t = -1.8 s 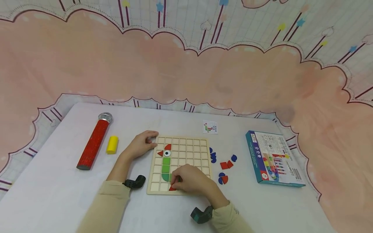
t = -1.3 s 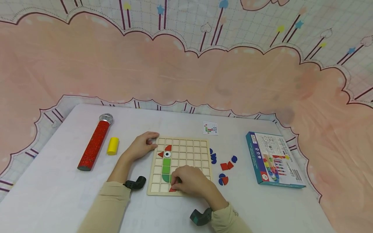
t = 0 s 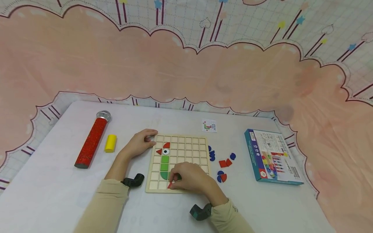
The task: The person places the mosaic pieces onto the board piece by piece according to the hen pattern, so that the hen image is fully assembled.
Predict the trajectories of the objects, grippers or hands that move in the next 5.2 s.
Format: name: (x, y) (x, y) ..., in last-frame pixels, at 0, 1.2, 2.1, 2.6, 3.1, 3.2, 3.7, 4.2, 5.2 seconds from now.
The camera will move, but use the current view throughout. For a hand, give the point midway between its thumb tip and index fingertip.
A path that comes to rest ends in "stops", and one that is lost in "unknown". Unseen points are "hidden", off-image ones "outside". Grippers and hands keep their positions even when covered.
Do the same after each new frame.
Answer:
red quarter-circle mosaic piece: (224, 177) (224, 178) (220, 167) (219, 167) (218, 166) (218, 166) (215, 164) (214, 162) (176, 162)
blue semicircle mosaic piece: (220, 172) (220, 172) (216, 162) stops
right hand: (167, 185) (214, 164) (218, 162) (219, 162) (213, 165) (211, 165) (209, 166) (209, 165) (171, 162)

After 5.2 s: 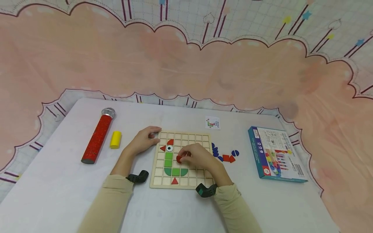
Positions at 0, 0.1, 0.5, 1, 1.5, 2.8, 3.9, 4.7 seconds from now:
right hand: (175, 158) (174, 160) (172, 162) (173, 162) (173, 163) (220, 156) (221, 155) (221, 153)

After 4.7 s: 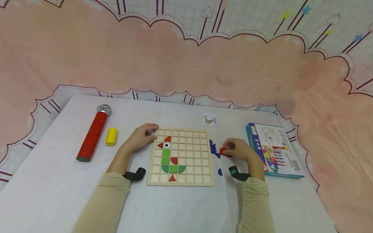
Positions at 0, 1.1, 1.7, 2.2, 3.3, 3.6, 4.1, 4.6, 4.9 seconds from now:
red square mosaic piece: (223, 151) (189, 151) (182, 160) stops
blue semicircle mosaic piece: (220, 172) (220, 172) hidden hidden hidden (220, 172) (217, 160) (215, 158) (215, 156)
right hand: (219, 150) (187, 149) (179, 158) (179, 161) (202, 149) (210, 150) (212, 143) stops

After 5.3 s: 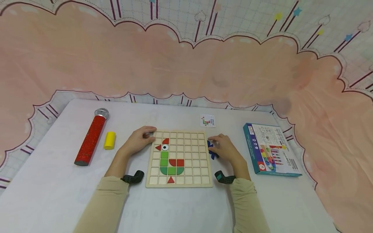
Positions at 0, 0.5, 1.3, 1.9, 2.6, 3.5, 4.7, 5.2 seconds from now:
red quarter-circle mosaic piece: (227, 155) (227, 155) (225, 152) (223, 145) (214, 144) (201, 150) (188, 162) (188, 162)
right hand: (205, 144) (220, 149) (219, 153) (213, 149) (204, 147) (195, 152) (183, 162) (183, 163)

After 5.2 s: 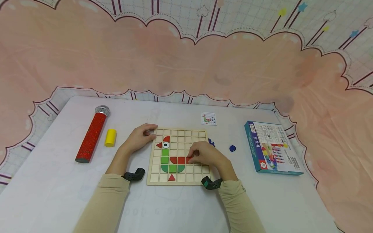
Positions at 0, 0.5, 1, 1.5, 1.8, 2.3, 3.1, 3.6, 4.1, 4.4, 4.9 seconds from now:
blue semicircle mosaic piece: (218, 153) (218, 153) (218, 153) (218, 153) (218, 153) (218, 152) (218, 153) (202, 148) (189, 154) stops
right hand: (184, 161) (184, 161) (186, 157) (211, 148) (213, 152) (213, 153) (214, 154) (198, 148) (186, 152) stops

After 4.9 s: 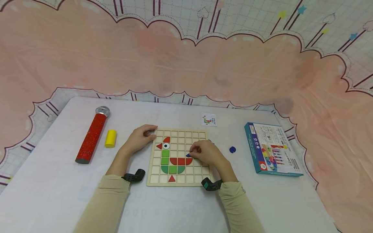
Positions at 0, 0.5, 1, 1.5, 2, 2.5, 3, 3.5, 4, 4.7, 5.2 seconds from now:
blue semicircle mosaic piece: (213, 156) (213, 156) (213, 156) (213, 156) (213, 156) (213, 156) (213, 156) (213, 156) (214, 157) (211, 145) (201, 147)
right hand: (186, 154) (185, 155) (186, 155) (186, 155) (185, 155) (193, 148) (211, 148) (209, 155) (210, 158) (205, 148) (196, 149)

